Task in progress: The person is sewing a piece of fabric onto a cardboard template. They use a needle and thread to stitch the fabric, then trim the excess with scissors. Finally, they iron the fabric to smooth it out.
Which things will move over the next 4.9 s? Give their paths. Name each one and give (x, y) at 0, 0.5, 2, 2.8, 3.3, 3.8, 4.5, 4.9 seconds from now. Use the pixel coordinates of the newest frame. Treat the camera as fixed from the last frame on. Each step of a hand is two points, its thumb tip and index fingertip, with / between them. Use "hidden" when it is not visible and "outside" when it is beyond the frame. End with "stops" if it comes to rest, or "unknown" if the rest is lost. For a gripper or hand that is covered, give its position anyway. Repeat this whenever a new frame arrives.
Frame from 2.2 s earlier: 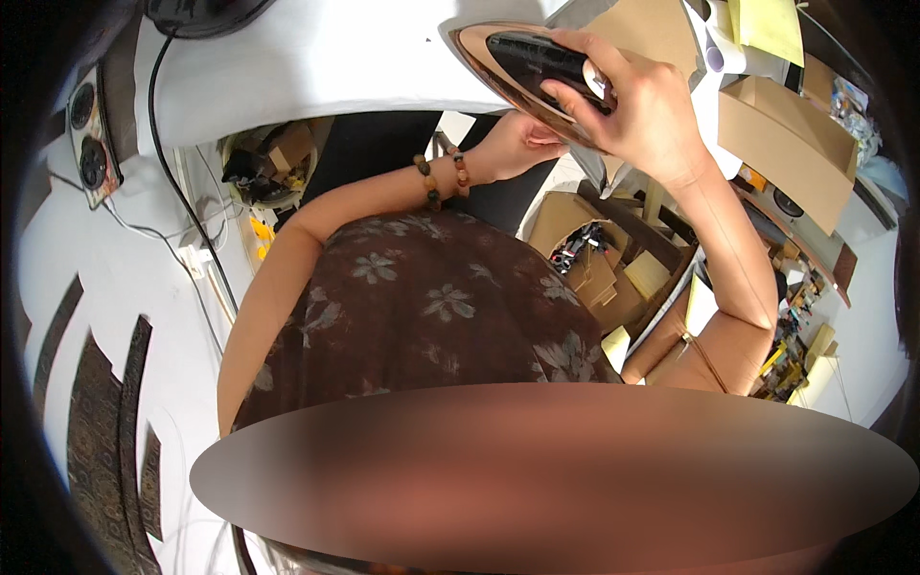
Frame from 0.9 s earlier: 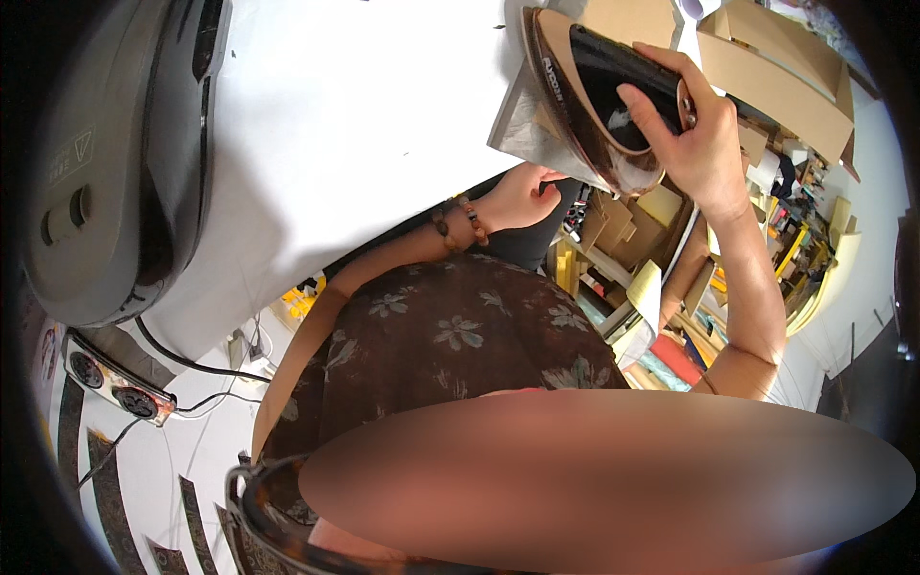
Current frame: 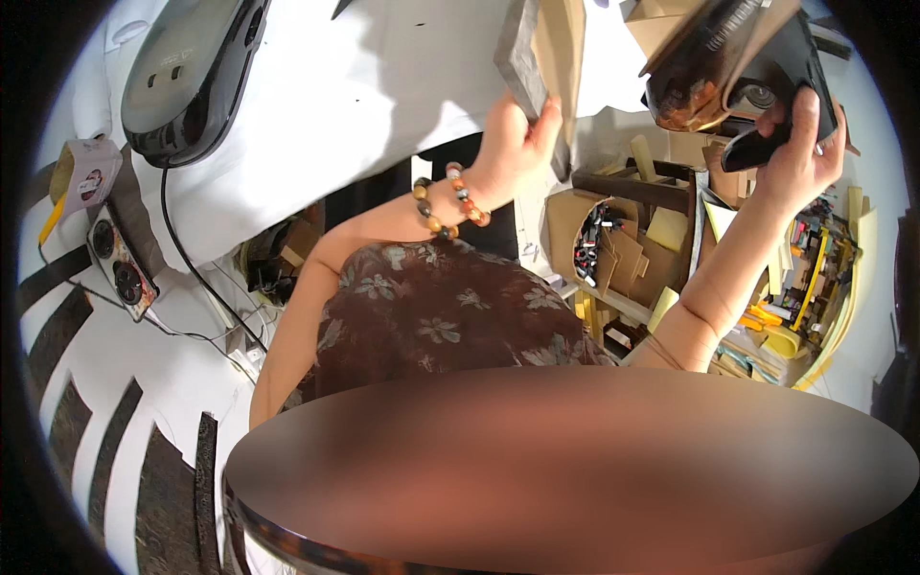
black and bronze cordless iron: (736, 72) (725, 97) (645, 18) (703, 93) (703, 185) (668, 182) (664, 168) (647, 178)
cardboard template covered in gray fabric: (546, 57) (531, 23) (484, 23) (564, 57) (635, 128) (619, 135) (612, 147) (635, 121)
left hand: (555, 105)/(545, 123) (471, 67)/(462, 30) (468, 49)/(446, 24) (554, 90)/(572, 30) (690, 100)/(665, 90) (696, 120)/(683, 116) (674, 130)/(670, 112) (638, 148)/(679, 98)
right hand: (798, 87)/(799, 79) (774, 146)/(807, 87) outside (768, 145)/(748, 124) (730, 241)/(724, 212) (698, 222)/(701, 211) (705, 218)/(701, 185) (691, 225)/(693, 175)

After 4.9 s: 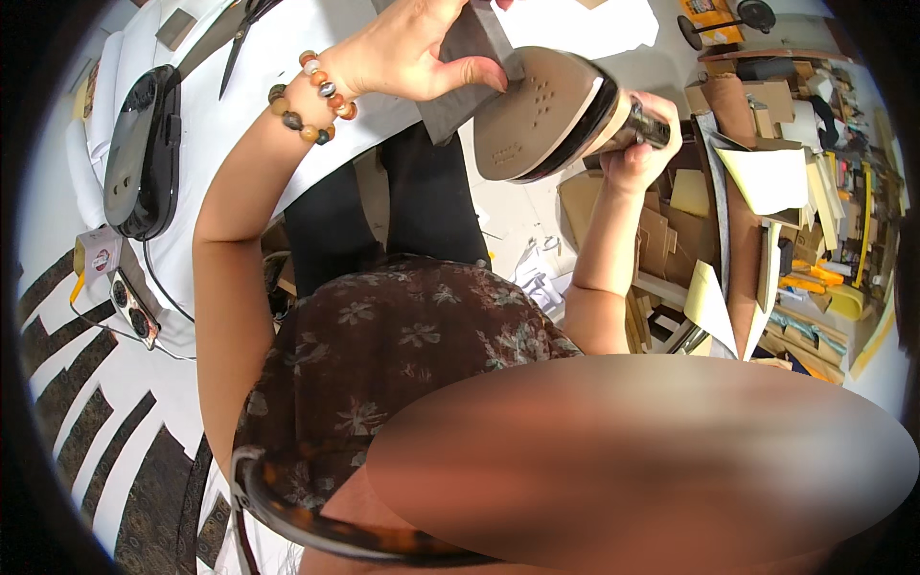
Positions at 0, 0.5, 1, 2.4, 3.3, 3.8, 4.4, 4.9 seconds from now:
black and bronze cordless iron: (561, 115) (552, 91) (584, 66) (578, 60) (673, 100) (636, 76) (687, 98) (723, 136)
cardboard template covered in gray fabric: (467, 50) (457, 54) (457, 48) (444, 71) (456, 50) (422, 71) (406, 59) (405, 67)
left hand: (496, 80)/outside (481, 84)/outside (476, 92)/outside (468, 70)/outside outside outside (555, 44)/outside (573, 37)/outside
right hand: (637, 155)/(632, 91) (635, 90)/(603, 51) (678, 59)/(640, 26) outside/(626, 1) (761, 164)/(727, 123) (745, 93)/(716, 79) (772, 122)/(757, 83) (767, 63)/(795, 43)

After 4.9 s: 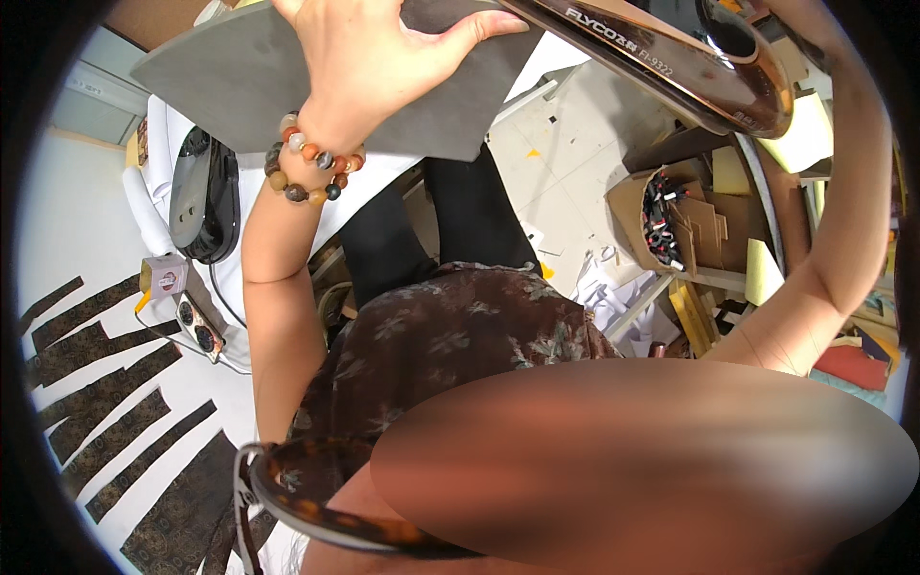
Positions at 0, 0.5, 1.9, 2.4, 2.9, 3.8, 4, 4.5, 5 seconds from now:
black and bronze cordless iron: (668, 57) hidden (160, 212) (160, 212) (160, 212) hidden hidden hidden hidden
cardboard template covered in gray fabric: (381, 79) (346, 112) (217, 389) (320, 207) (371, 194) (381, 153) (367, 176) (350, 172) (355, 178)
left hand: (499, 22)/(416, 2) outside (160, 390)/(148, 379) (180, 315)/(179, 277) (276, 246)/(260, 223) (329, 229)/(317, 213) (324, 228)/(316, 222) (312, 252)/(295, 254) (293, 267)/(292, 266)

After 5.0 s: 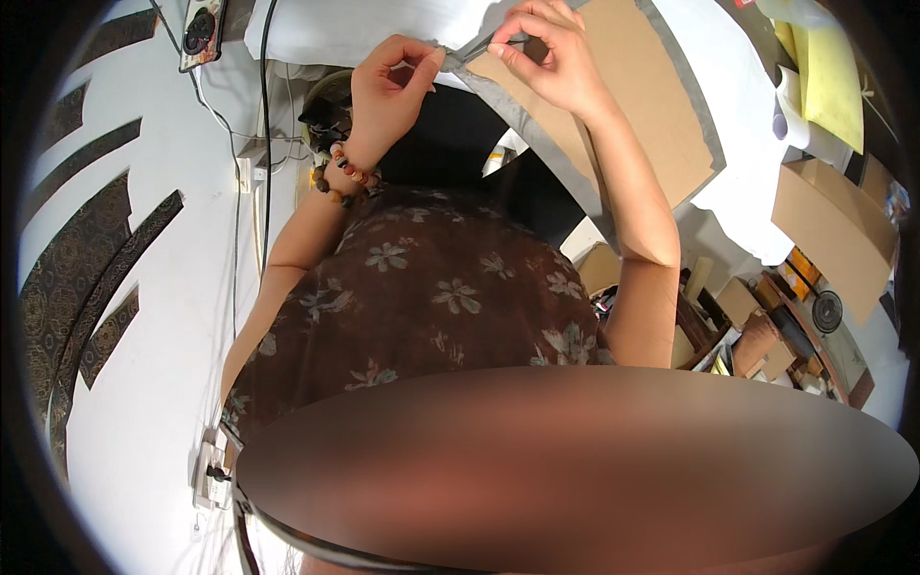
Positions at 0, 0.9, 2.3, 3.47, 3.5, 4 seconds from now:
cardboard template covered in gray fabric: (618, 112) (613, 110) (610, 111) (601, 108) (600, 107) (594, 102)
left hand: (437, 59)/(434, 55) (437, 60)/(436, 60) (429, 89)/(440, 85) (447, 87)/(442, 100) (445, 88)/(440, 100) (444, 71)/(424, 66)
right hand: (500, 51)/(508, 48) (499, 62)/(498, 52) (477, 45)/(489, 43) (466, 46)/(471, 43) (466, 46)/(472, 43) (453, 53)/(466, 50)

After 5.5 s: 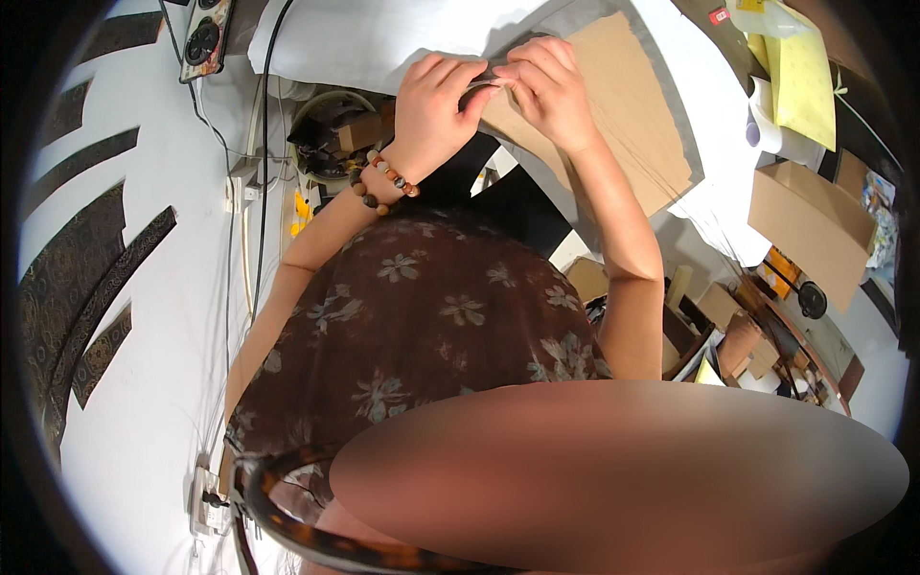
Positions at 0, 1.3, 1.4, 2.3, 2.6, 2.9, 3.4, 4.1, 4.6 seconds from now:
cardboard template covered in gray fabric: (604, 122) (590, 130) (589, 130) (586, 122) (587, 124) (581, 125) (579, 124) (587, 121) (578, 122)
left hand: (492, 91)/(484, 70) (504, 84)/(502, 74) (507, 88)/(503, 74) (507, 94)/(502, 71) (499, 94)/(504, 80) (487, 100)/(487, 80) (487, 135)/(503, 119) (472, 118)/(449, 89) (512, 30)/(548, 11)
right hand: (505, 81)/(503, 71) (539, 64)/(546, 48) (538, 61)/(544, 51) (557, 60)/(570, 41) (552, 64)/(555, 51) (583, 59)/(590, 56) (659, 78)/(665, 79) outside (606, 81)/(616, 53)

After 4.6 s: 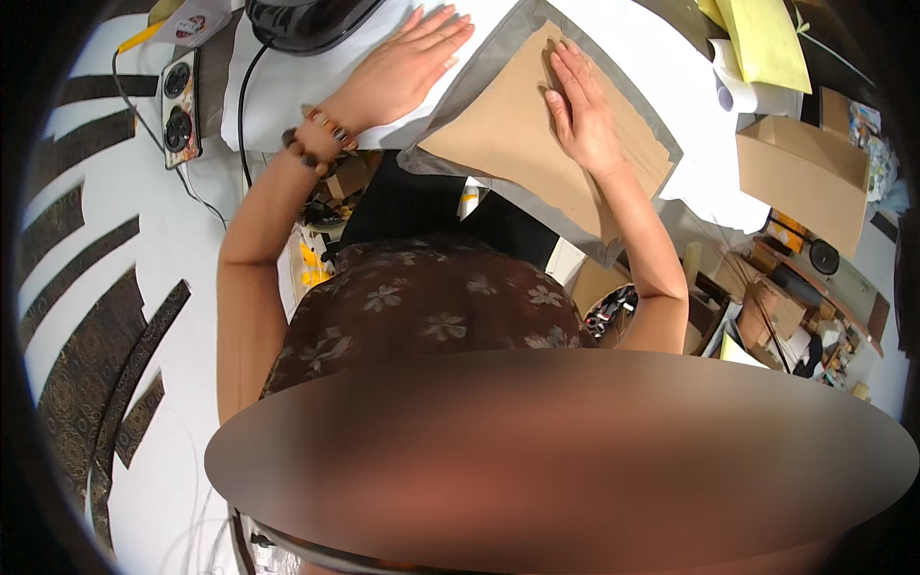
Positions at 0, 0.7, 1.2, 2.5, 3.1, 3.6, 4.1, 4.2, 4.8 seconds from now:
cardboard template covered in gray fabric: (535, 132) (542, 136) (545, 139) (538, 144) (536, 138) (536, 135) (550, 137) stops
left hand: (448, 61)/(477, 32) (480, 52)/(457, 58) (475, 75)/(456, 67) (454, 158)/(450, 138) (441, 155)/(450, 142) (438, 154)/(451, 146) (450, 152)/(453, 140) (452, 153)/(456, 142) (467, 155)/(471, 145)
right hand: (554, 85)/(557, 54) (548, 92)/(554, 59) (548, 94)/(554, 57) (462, 135)/(427, 69) (453, 161)/(421, 109) (453, 155)/(442, 131) (473, 122)/(471, 87) (478, 125)/(475, 93) unknown

